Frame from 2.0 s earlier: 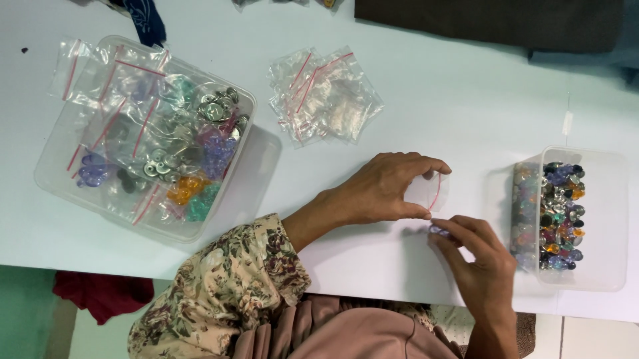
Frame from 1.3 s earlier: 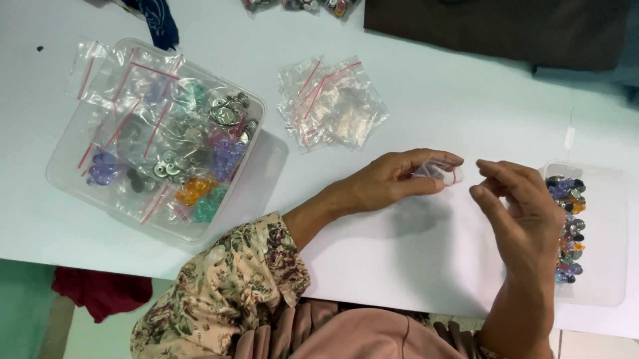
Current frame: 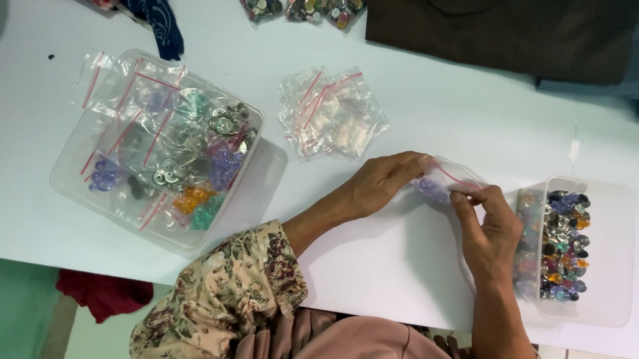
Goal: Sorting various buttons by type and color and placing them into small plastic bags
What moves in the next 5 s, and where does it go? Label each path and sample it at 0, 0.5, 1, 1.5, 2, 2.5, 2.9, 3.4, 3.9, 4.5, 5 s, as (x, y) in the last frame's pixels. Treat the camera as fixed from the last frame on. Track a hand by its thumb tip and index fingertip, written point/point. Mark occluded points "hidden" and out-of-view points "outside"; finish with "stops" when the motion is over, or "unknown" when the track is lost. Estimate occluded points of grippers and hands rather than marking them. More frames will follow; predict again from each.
small clear zip bag with red strip: (446, 182) (453, 180) (462, 187) (450, 183) (454, 193) (455, 194) (449, 204) (449, 198) (451, 211) stops
left hand: (420, 159)/(435, 161) (421, 203)/(436, 172) (434, 204)/(434, 191) (438, 200)/(434, 191) (445, 204)/(435, 199) (453, 213)/(438, 205) (453, 200)/(449, 192) (450, 196)/(445, 192) (454, 207)/(454, 203) (452, 201)/(450, 199) (454, 207)/(450, 205)
right hand: (451, 192)/(458, 194) (446, 194)/(448, 191) (450, 195)/(453, 189) (452, 196)/(450, 193) (449, 196)/(449, 190) (471, 186)/(468, 184) (452, 199)/(453, 193) (466, 195)/(465, 189) (457, 206)/(457, 200) (469, 207)/(468, 203) (456, 209)/(455, 203)

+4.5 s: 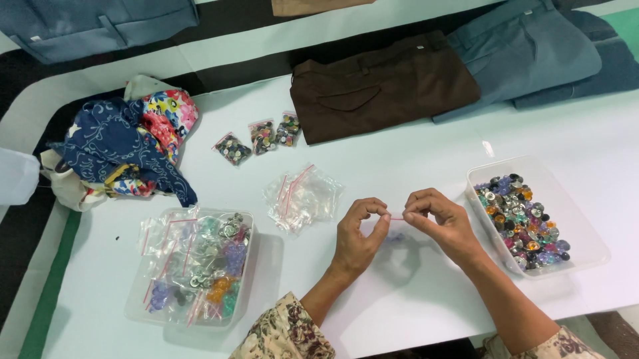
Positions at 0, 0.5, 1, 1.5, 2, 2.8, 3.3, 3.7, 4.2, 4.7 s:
small clear zip bag with red strip: (396, 224) (396, 228) (391, 227) (390, 224) (391, 216) (386, 206) (395, 212) (395, 210) (363, 210) (186, 270)
left hand: (388, 217)/(386, 216) (392, 221)/(390, 221) (390, 219)/(388, 219) (382, 214)/(381, 214) (393, 220)/(386, 219) (383, 218)/(380, 214) (392, 226)/(387, 224) (389, 223)/(387, 221) (340, 228)/(347, 222) (182, 290)/(136, 280)
right hand: (406, 217)/(404, 214) (399, 222)/(397, 219) (391, 230)/(389, 224) (379, 243)/(381, 241) (388, 229)/(389, 228) (399, 221)/(398, 219) (409, 211)/(408, 208) (409, 208)/(406, 205) (374, 210)/(370, 205) (193, 261)/(177, 231)

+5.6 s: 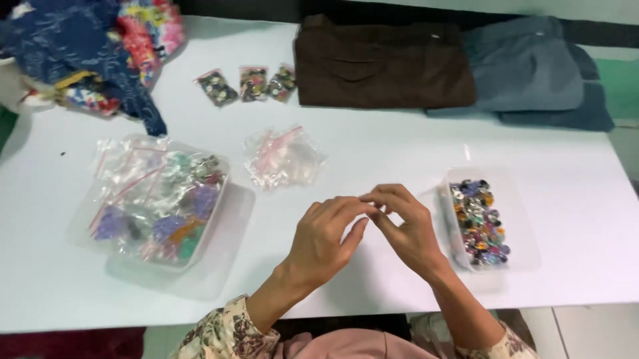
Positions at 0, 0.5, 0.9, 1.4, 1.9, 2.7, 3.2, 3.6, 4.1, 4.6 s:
left hand: (366, 222)/(374, 208) (466, 228)/(472, 225) (480, 226)/(455, 208) (477, 222)/(485, 219) (456, 229)/(454, 217) (448, 227)/(458, 222) (455, 228)/(462, 230) (462, 216)/(464, 221) (455, 227)/(458, 237) (450, 227)/(455, 233)
right hand: (368, 210)/(362, 198) (491, 265)/(499, 226) (466, 263)/(479, 228) (492, 235)/(498, 209) (470, 257)/(483, 212) (476, 263)/(483, 229) (472, 245)/(475, 230) (481, 241)/(482, 230) (476, 245)/(478, 239) (474, 250)/(476, 241)

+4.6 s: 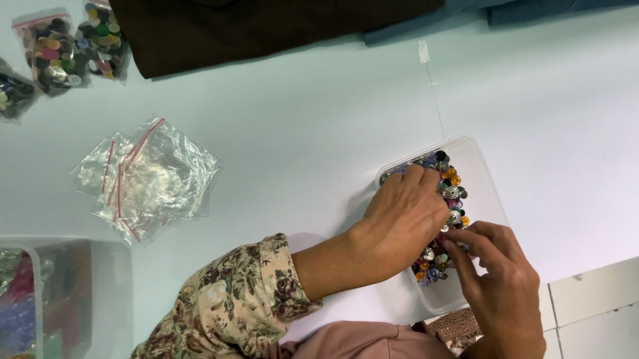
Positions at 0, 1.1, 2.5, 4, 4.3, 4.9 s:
dark brown round button: hidden (310, 219) (297, 215) stops
dark brown round button: hidden (324, 224) (311, 213) stops
dark brown round button: hidden hidden hidden (359, 239) (302, 244) (297, 241)
dark brown round button: hidden hidden hidden (402, 230) (317, 244) (312, 236)
left hand: (414, 215)/(420, 224) (309, 207)/(289, 221) (401, 218)/(396, 218) (346, 232)/(340, 242) (286, 239)/(280, 244) (307, 236)/(308, 231)
right hand: (445, 249)/(448, 234) (330, 225)/(334, 219) (435, 211)/(427, 197) (413, 245)/(420, 224) (324, 246)/(326, 245) (355, 247)/(358, 242)

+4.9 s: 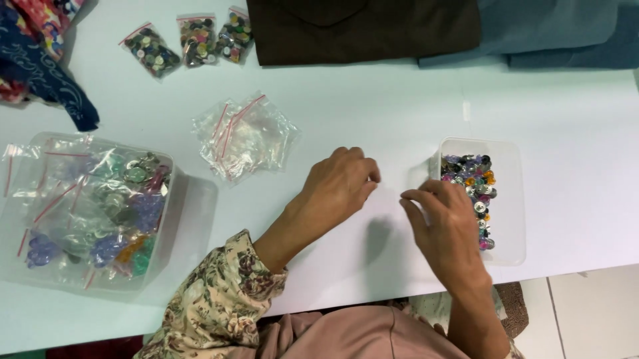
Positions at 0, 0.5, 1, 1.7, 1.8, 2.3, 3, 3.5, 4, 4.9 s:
left hand: (369, 184)/(368, 182) (449, 208)/(449, 217) (456, 201)/(452, 207) (339, 222)/(335, 222) (338, 221)/(334, 222) (342, 215)/(339, 210) (449, 215)/(447, 221) (455, 216)/(452, 222) (462, 213)/(448, 215) (443, 212)/(447, 218)
right hand: (403, 201)/(406, 197) (468, 227)/(471, 214) (465, 222)/(473, 212) (369, 220)/(369, 216) (366, 218)/(365, 216) (370, 219)/(369, 213) (461, 230)/(468, 217) (483, 230)/(488, 218) (490, 234)/(494, 223) (487, 234)/(493, 223)

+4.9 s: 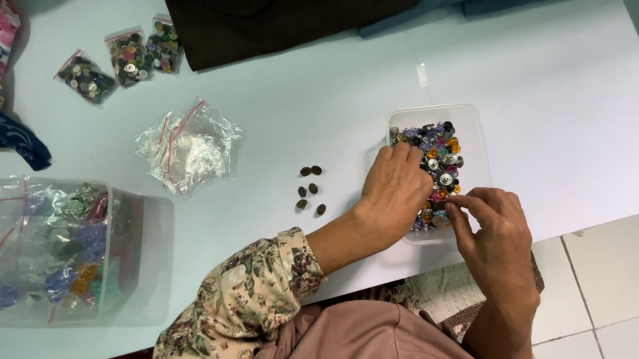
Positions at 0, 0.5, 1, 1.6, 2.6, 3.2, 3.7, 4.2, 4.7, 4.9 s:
dark brown round button: hidden hidden hidden hidden (335, 213) (304, 228) hidden hidden hidden hidden
dark brown round button: hidden hidden hidden hidden (367, 218) (311, 228) hidden hidden hidden hidden
left hand: (402, 191)/(407, 198) (411, 184)/(413, 191) (427, 178)/(422, 187) (417, 183)/(417, 185) (331, 211)/(322, 211) (297, 221)/(290, 231) (358, 193)/(361, 196) (395, 132)/(398, 128) (402, 138)/(402, 131) (403, 142)/(404, 136)
right hand: (447, 209)/(452, 197) (448, 208)/(451, 196) (447, 207)/(452, 194) (449, 208)/(453, 195) (377, 223)/(377, 209) (318, 229)/(317, 219) (414, 205)/(413, 185) (424, 186)/(423, 177) (429, 190)/(429, 183) (430, 187)/(430, 180)

